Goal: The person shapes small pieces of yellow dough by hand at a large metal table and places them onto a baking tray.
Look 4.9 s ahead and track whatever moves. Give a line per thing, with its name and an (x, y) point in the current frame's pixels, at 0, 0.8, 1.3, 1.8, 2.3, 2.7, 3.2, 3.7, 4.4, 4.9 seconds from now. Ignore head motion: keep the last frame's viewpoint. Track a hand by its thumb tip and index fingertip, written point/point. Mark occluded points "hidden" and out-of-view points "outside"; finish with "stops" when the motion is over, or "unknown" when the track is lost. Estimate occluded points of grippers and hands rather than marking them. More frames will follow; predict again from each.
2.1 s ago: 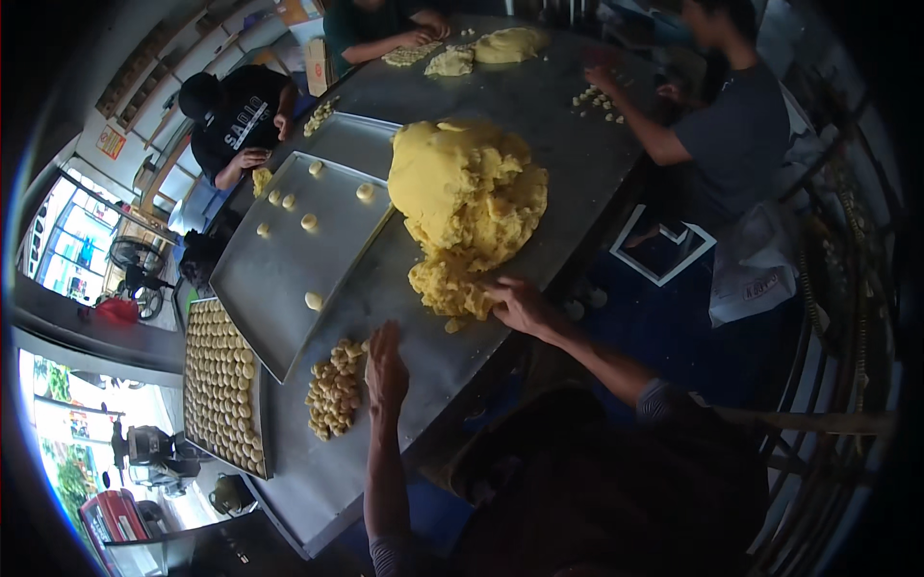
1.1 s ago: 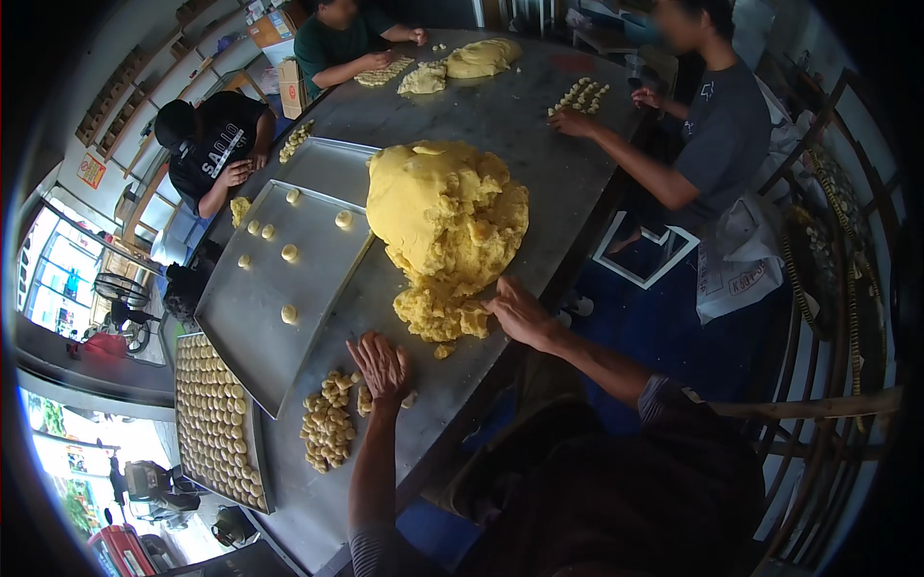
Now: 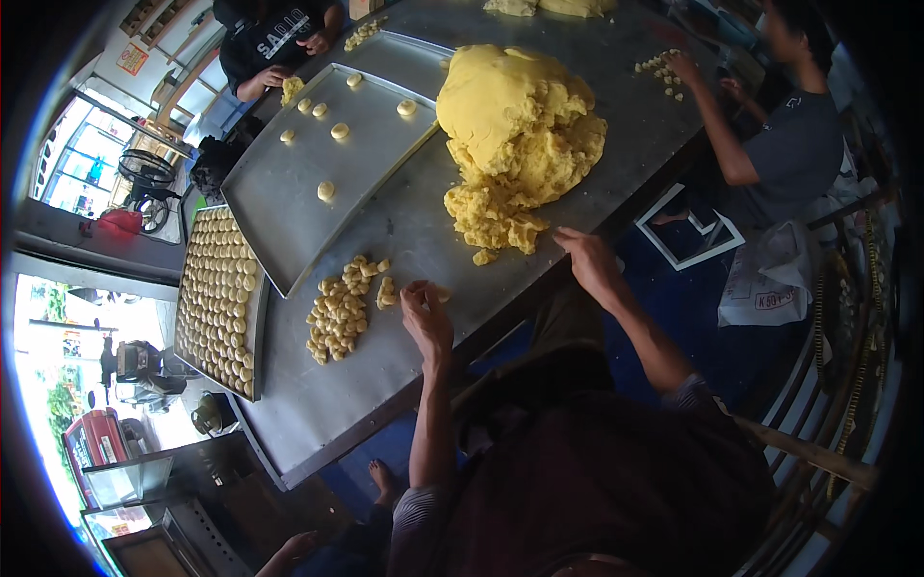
small round dough piece: (437, 296) (444, 305) (447, 304) (451, 299) (455, 300) (443, 298) (459, 297) (466, 282) (441, 300) (424, 314)
left hand: (431, 286)/(427, 284) (464, 294)/(455, 294) (465, 296)/(454, 295) (472, 300)/(461, 293) (471, 295)/(461, 291) (465, 291)/(453, 290) (472, 295)/(461, 292) (470, 283)/(469, 291) (449, 300)/(446, 296) (401, 294)/(401, 290)
right hand: (571, 254)/(555, 238) (457, 306)/(443, 297) (457, 307)/(449, 305) (455, 305)/(448, 272) (490, 265)/(481, 249) (531, 243)/(528, 236) (477, 282)/(465, 263) (488, 262)/(473, 240) (539, 232)/(534, 214) (536, 234)/(530, 221)

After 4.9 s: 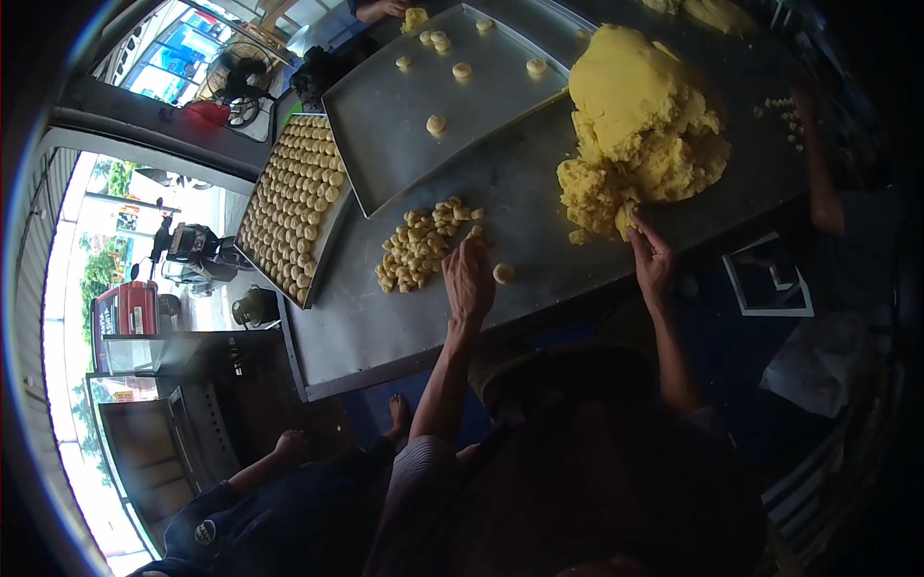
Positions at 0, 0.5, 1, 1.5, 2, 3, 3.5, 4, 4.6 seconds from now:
small round dough piece: (502, 273) (442, 193) (383, 121) (360, 141) (360, 141) (360, 141) hidden hidden hidden
small round dough piece: hidden hidden hidden (448, 220) (469, 232) (505, 275) (519, 266) (534, 256) (545, 270)
lump of yellow filling: (625, 221) (623, 220) (625, 220) (625, 220) (625, 220) (636, 245) (542, 289) (553, 261) hidden
left hand: (487, 247)/(486, 243) (505, 269)/(503, 258) (472, 250)/(465, 236) (458, 217)/(455, 217) (465, 262)/(470, 237) (521, 224)/(510, 206) (508, 241)/(499, 228) (531, 253)/(531, 248) (564, 274)/(551, 264)
right hand: (634, 231)/(632, 216) (622, 236)/(634, 205) (637, 237)/(638, 213) (645, 236)/(643, 217) (657, 248)/(653, 226) (643, 260)/(637, 241) (554, 304)/(546, 297) (567, 274)/(560, 248) (552, 276)/(547, 262)

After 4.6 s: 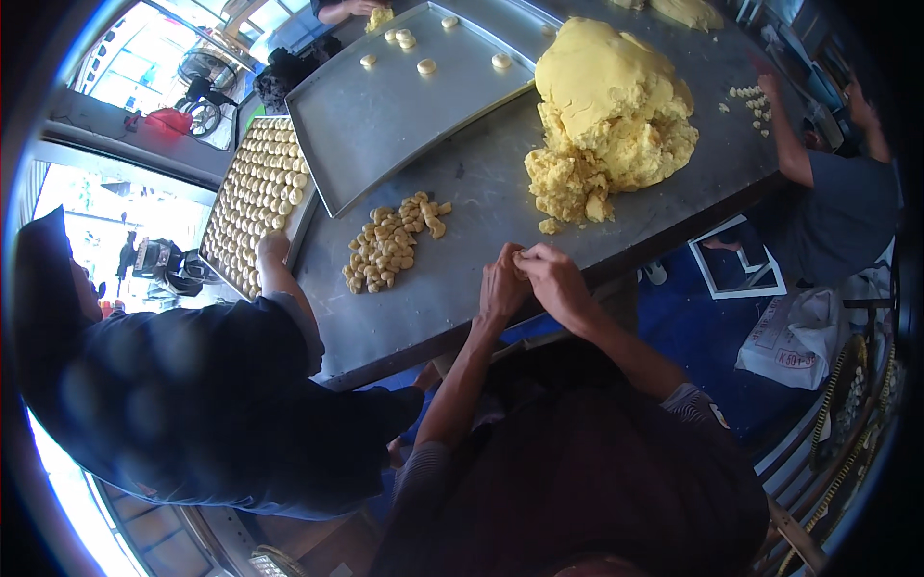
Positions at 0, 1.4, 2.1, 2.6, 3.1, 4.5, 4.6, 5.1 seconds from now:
small round dough piece: (517, 261) hidden (480, 265) (388, 135) (399, 86) stops
left hand: (535, 265)/(521, 255) (495, 255)/(492, 248) (467, 211)/(465, 210) (428, 221)/(420, 205) (479, 257)/(477, 248) (472, 259)/(454, 246) (474, 268)/(462, 261) (464, 259)/(461, 251)
right hand: (523, 267)/(518, 253) (593, 231)/(586, 216) (594, 219)/(592, 196) (598, 223)/(605, 195) (615, 213)/(607, 199) (605, 230)/(606, 215) (603, 229)/(600, 220) (620, 233)/(617, 206)

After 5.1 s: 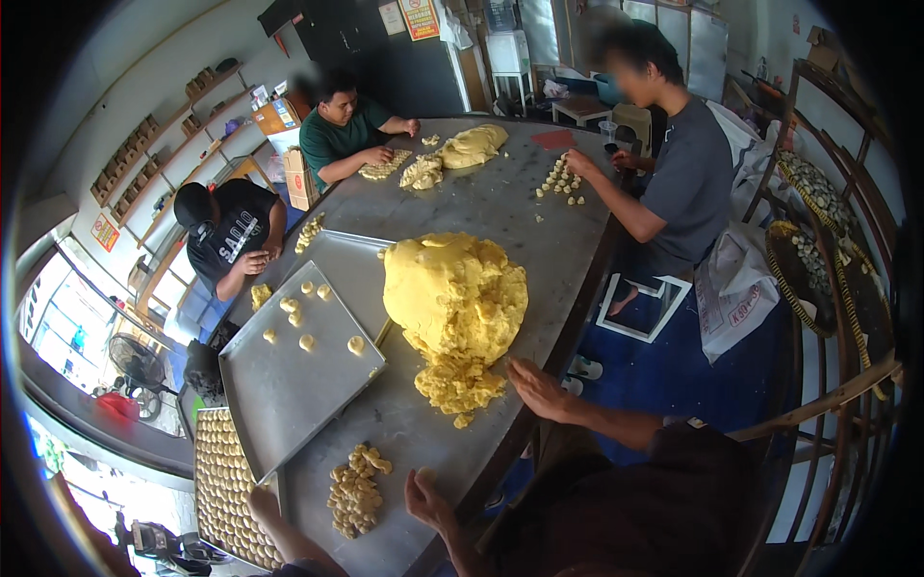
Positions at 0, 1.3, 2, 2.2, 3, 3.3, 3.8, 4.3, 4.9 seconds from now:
small round dough piece: hidden (496, 442) hidden hidden (425, 472) (419, 448) (403, 376) stops
left hand: (419, 475)/(415, 469) (416, 413)/(409, 410) (408, 464)/(430, 464) (429, 465)/(437, 466) (413, 427)/(408, 429) (448, 468)/(438, 452) (361, 458)/(347, 450) (375, 460)/(371, 454) (404, 446)/(394, 451)
right hand: (523, 382)/(507, 365) (458, 456)/(457, 451) (489, 394)/(479, 380) (488, 394)/(479, 381) (494, 392)/(485, 375) (495, 396)/(487, 377) (482, 396)/(475, 369) (499, 382)/(490, 370) (490, 398)/(483, 392)

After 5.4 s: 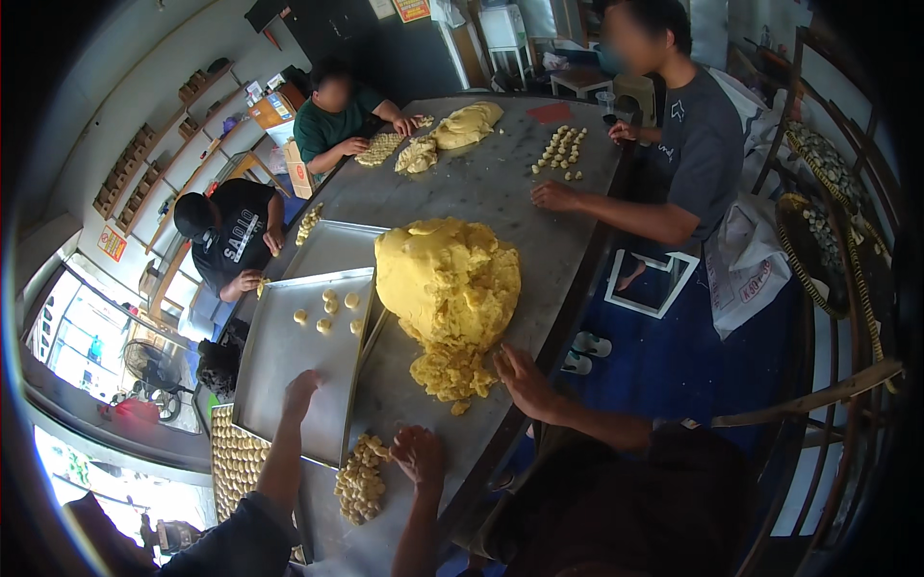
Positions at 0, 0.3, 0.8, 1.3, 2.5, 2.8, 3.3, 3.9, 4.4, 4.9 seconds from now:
small round dough piece: hidden hidden (442, 460) (461, 423) (464, 445) (451, 448) (434, 452) (436, 456) (441, 452) (290, 373)
left hand: (423, 433)/(414, 431) (424, 433)/(415, 434) (434, 459)/(426, 458) (451, 425)/(458, 419) (480, 437)/(467, 431) (459, 430)/(464, 432) (427, 450)/(436, 442) (423, 448)/(421, 449) (444, 457)/(436, 450) (384, 428)/(372, 426)
right hand: (510, 377)/(499, 362) (501, 379)/(490, 368) (522, 369)/(505, 358) (475, 425)/(462, 414) (465, 439)/(454, 421) (472, 377)/(455, 361) (500, 390)/(493, 379) (492, 371)/(485, 359) (505, 385)/(493, 371) (500, 385)/(489, 371)

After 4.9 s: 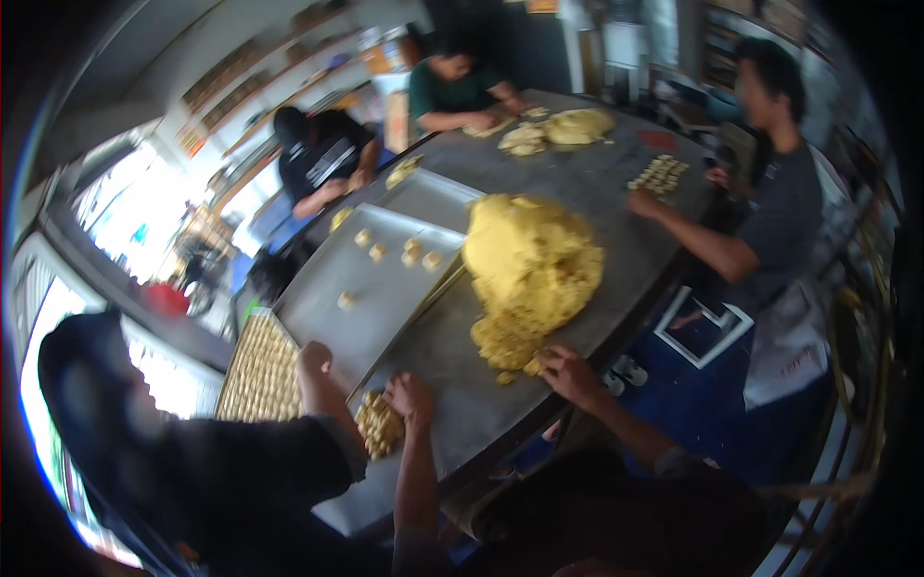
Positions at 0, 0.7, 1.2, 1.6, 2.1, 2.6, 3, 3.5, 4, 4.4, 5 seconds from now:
lump of yellow filling: (534, 366) (533, 357) hidden hidden hidden (540, 353) (490, 385) hidden hidden hidden hidden
left hand: (414, 384)/(403, 379) (454, 420)/(448, 416) (459, 384)/(444, 379) (457, 393)/(449, 387) (462, 423)/(451, 417) (474, 394)/(468, 387) (472, 394)/(478, 388) (501, 409)/(485, 403) (512, 414)/(501, 404) (508, 408)/(497, 400) (453, 412)/(470, 410)
right hand: (542, 372)/(536, 356) (533, 368)/(525, 351) (555, 353)/(544, 337) (552, 365)/(544, 353) (554, 359)/(555, 352) (541, 369)/(535, 350) (495, 394)/(483, 381) (484, 416)/(480, 411) (500, 411)/(488, 387) (495, 413)/(477, 383) (538, 369)/(533, 351)

